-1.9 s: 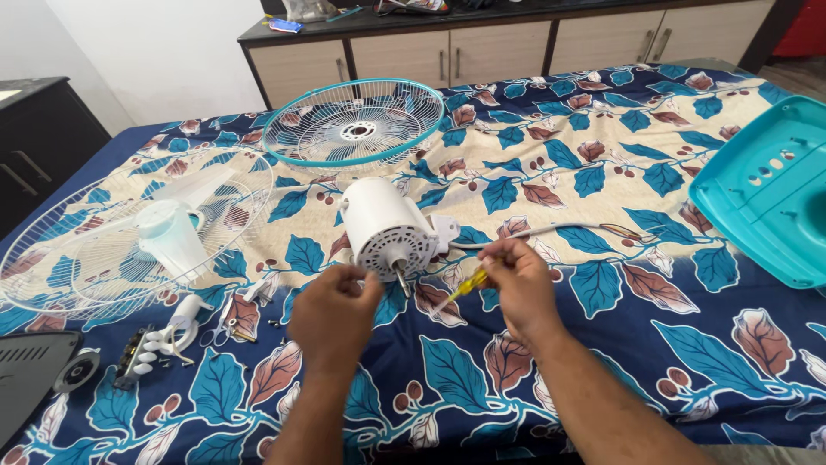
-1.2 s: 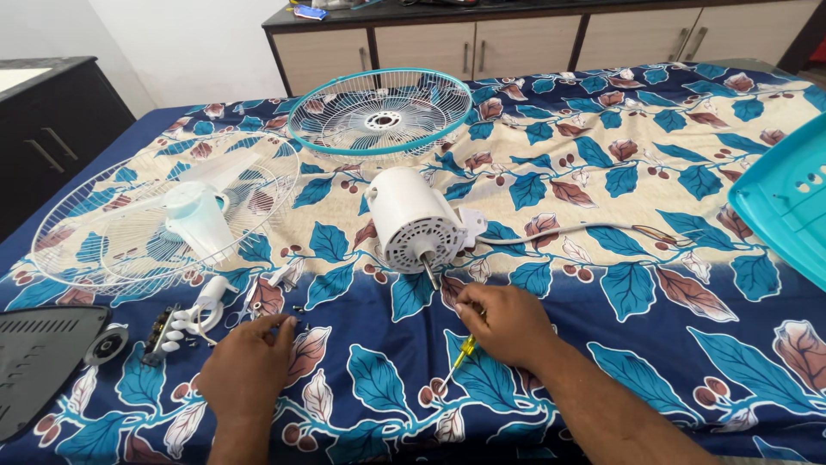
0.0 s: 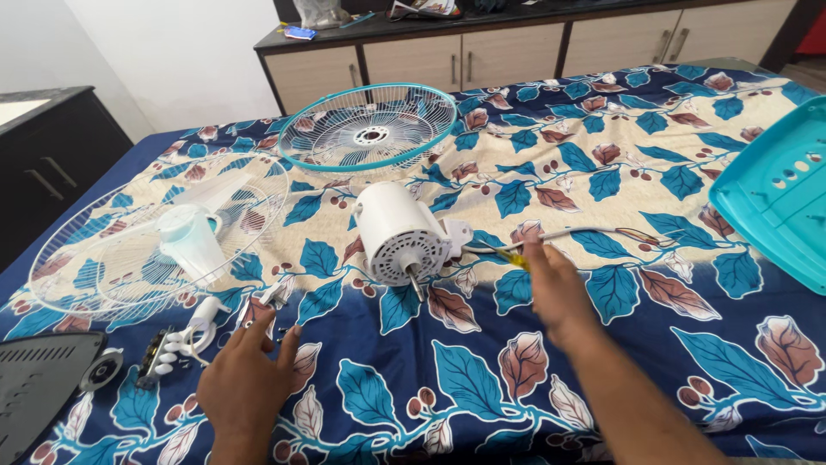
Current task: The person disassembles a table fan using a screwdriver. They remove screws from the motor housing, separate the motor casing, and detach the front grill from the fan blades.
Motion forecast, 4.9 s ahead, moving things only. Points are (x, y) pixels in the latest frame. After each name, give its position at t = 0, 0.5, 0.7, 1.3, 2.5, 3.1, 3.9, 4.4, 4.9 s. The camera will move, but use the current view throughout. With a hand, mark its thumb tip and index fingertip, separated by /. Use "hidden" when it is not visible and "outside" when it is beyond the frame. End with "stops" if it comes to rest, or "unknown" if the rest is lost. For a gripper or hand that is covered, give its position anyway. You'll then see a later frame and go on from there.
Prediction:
yellow screwdriver: (508, 256) (601, 256) (599, 255) (571, 247) (357, 264) (302, 287) stops
left hand: (296, 331)/(269, 315) (430, 284)/(365, 228) (419, 281)/(369, 231) (417, 284)/(366, 237) (326, 287)/(323, 288) (297, 311)/(284, 309) (383, 274)/(321, 244) (404, 277)/(356, 230) (412, 276)/(357, 226)
right hand: (532, 239)/(516, 260) (592, 258)/(615, 259) (591, 259)/(610, 258) (570, 255)/(572, 244) (519, 281)/(533, 256) (521, 284)/(537, 266) (521, 286)/(536, 268) (521, 286)/(535, 259) (479, 287)/(487, 252)

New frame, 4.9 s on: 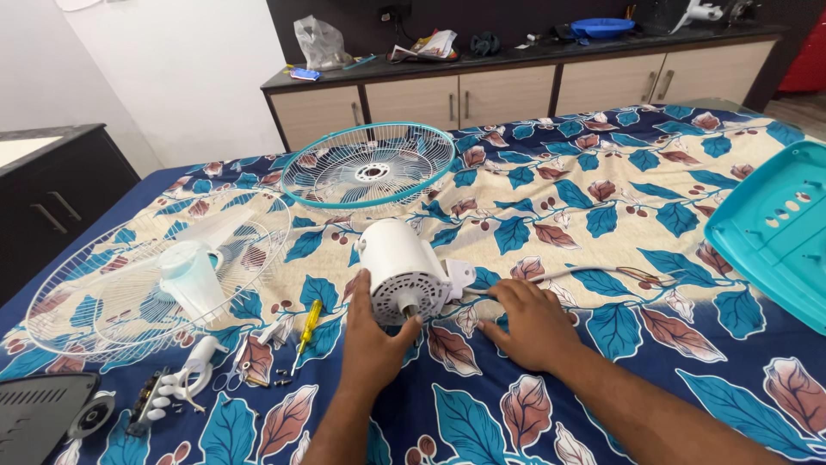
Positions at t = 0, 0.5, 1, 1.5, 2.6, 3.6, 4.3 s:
small metal scissors: (231, 371) (232, 362) (238, 355) (233, 355) (353, 279) (244, 344) (238, 369)
left hand: (416, 317)/(361, 266) (222, 380)/(221, 368) (237, 370)/(228, 368) (241, 367)/(226, 363) (369, 293)/(372, 275) (234, 346)/(227, 350) (340, 324)/(303, 295)

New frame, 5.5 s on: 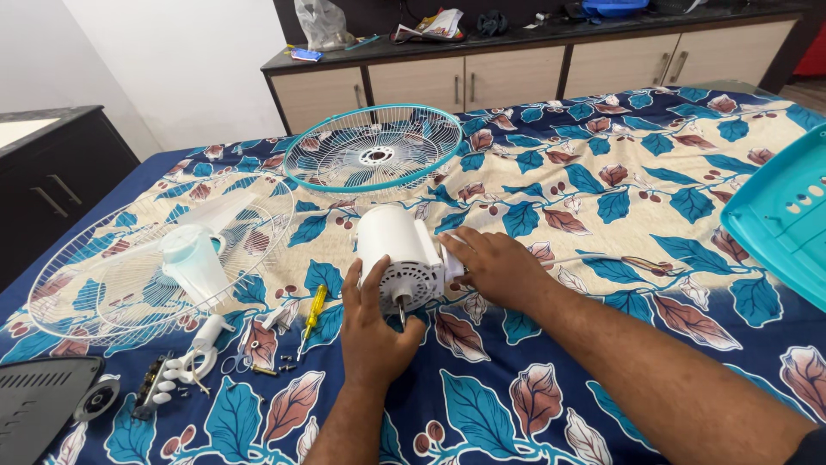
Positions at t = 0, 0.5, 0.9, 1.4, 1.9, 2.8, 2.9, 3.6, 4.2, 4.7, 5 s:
white fan motor housing: (396, 254) (402, 252) (407, 248) (404, 251) (402, 250) (407, 248) (408, 242) (410, 232) (411, 234) (414, 220) (413, 220)
round white vented motor cover: (407, 285) (410, 284) (413, 280) (408, 290) (404, 292) (411, 291) (412, 284) (414, 275) (419, 279) (417, 267) (416, 268)
left hand: (411, 319)/(383, 259) (417, 316)/(377, 256) (347, 260)/(349, 252) (362, 231)/(361, 226) (359, 221)/(362, 235) (364, 221)/(373, 248) (361, 222)/(367, 239) (407, 278)/(392, 260) (413, 283)/(396, 265) (424, 272)/(409, 263) (425, 270)/(406, 263)
right hand: (455, 285)/(444, 235) (459, 293)/(458, 220) (469, 253)/(463, 252) (463, 253)/(458, 259) (463, 249)/(460, 254) (464, 247)/(463, 258) (464, 244)/(466, 244) (422, 274)/(433, 247) (429, 281)/(437, 254) (427, 272)/(428, 256) (430, 266)/(427, 256)

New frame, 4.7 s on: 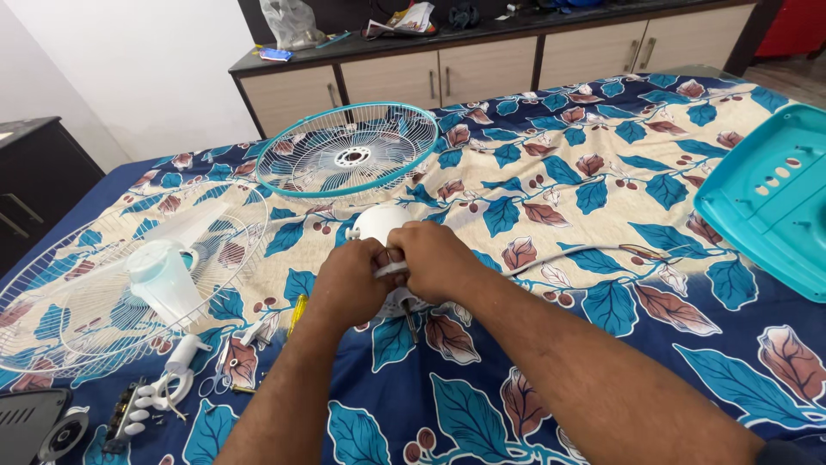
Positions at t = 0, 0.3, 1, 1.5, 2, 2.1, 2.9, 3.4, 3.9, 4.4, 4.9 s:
white fan motor housing: (383, 230) (381, 232) (391, 254) (390, 252) (383, 247) stops
round white vented motor cover: (394, 276) (393, 278) (405, 293) (408, 293) (411, 307) (410, 301) (407, 285) (407, 297) (445, 328) (509, 226) (511, 214)
left hand: (401, 281)/(385, 273) (401, 279)/(381, 273) (390, 303)/(360, 302) (385, 313)/(365, 303) (382, 312)/(362, 313) (385, 312)/(363, 311) (379, 283)/(365, 301) (380, 291)/(380, 306) (367, 300)/(381, 330) (406, 315)/(390, 333) (411, 314)/(386, 324)
right hand: (405, 281)/(404, 264) (407, 275)/(403, 264) (427, 309)/(442, 267) (429, 314)/(446, 274) (428, 336)/(461, 304) (428, 319)/(444, 288) (424, 292)/(436, 270) (424, 306)/(425, 290) (462, 306)/(451, 283) (528, 235)/(515, 237) (497, 245)/(506, 221)

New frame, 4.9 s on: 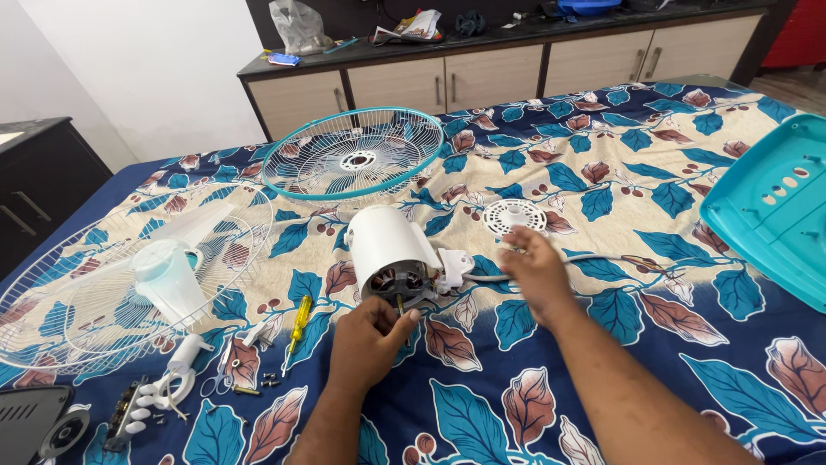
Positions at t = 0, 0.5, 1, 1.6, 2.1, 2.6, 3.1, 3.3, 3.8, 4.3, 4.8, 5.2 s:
white fan motor housing: (392, 253) (384, 253) (398, 258) (402, 260) (409, 260) (413, 261) (407, 281) (396, 290) (396, 293) (410, 299) stops
left hand: (416, 315)/(391, 325) (388, 325)/(375, 296) (369, 294)/(351, 300) (365, 293)/(362, 296) (371, 291)/(365, 295) (376, 295)/(370, 272) (376, 299)/(354, 262) (372, 302)/(345, 262) (371, 296)/(370, 269) (386, 341)/(374, 268) (385, 330)/(380, 276) (358, 289)/(354, 267)
right hand: (501, 249)/(510, 226) (450, 312)/(464, 242) (441, 335)/(454, 274) (453, 329)/(457, 275) (430, 341)/(459, 283) (447, 320)/(457, 284) (441, 337)/(447, 284) (439, 343)/(441, 289) (439, 344)/(442, 286) (445, 308)/(467, 271) (445, 325)/(468, 263) (446, 332)/(459, 264)

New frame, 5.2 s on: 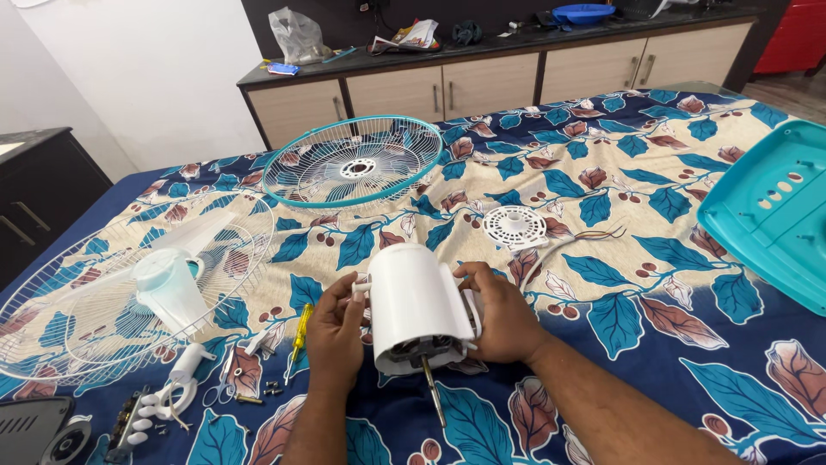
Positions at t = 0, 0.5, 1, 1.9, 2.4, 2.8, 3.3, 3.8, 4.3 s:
white fan motor housing: (416, 306) (412, 311) (412, 311) (410, 313) (411, 312) (410, 309) (424, 299) (421, 293) (428, 279)
left hand: (359, 297)/(354, 275) (358, 292)/(355, 287) (353, 286)/(357, 294) (355, 293)/(356, 293) (351, 290)/(354, 304) (361, 297)/(353, 289) (394, 334)/(380, 277) (391, 327)/(379, 281) (420, 329)/(383, 267)
right hand: (446, 339)/(458, 272) (450, 345)/(451, 280) (448, 348)/(450, 282) (448, 346)/(450, 289) (473, 350)/(460, 291) (460, 347)/(461, 286) (475, 322)/(467, 285) (462, 330)/(474, 278) (472, 292)/(487, 270)

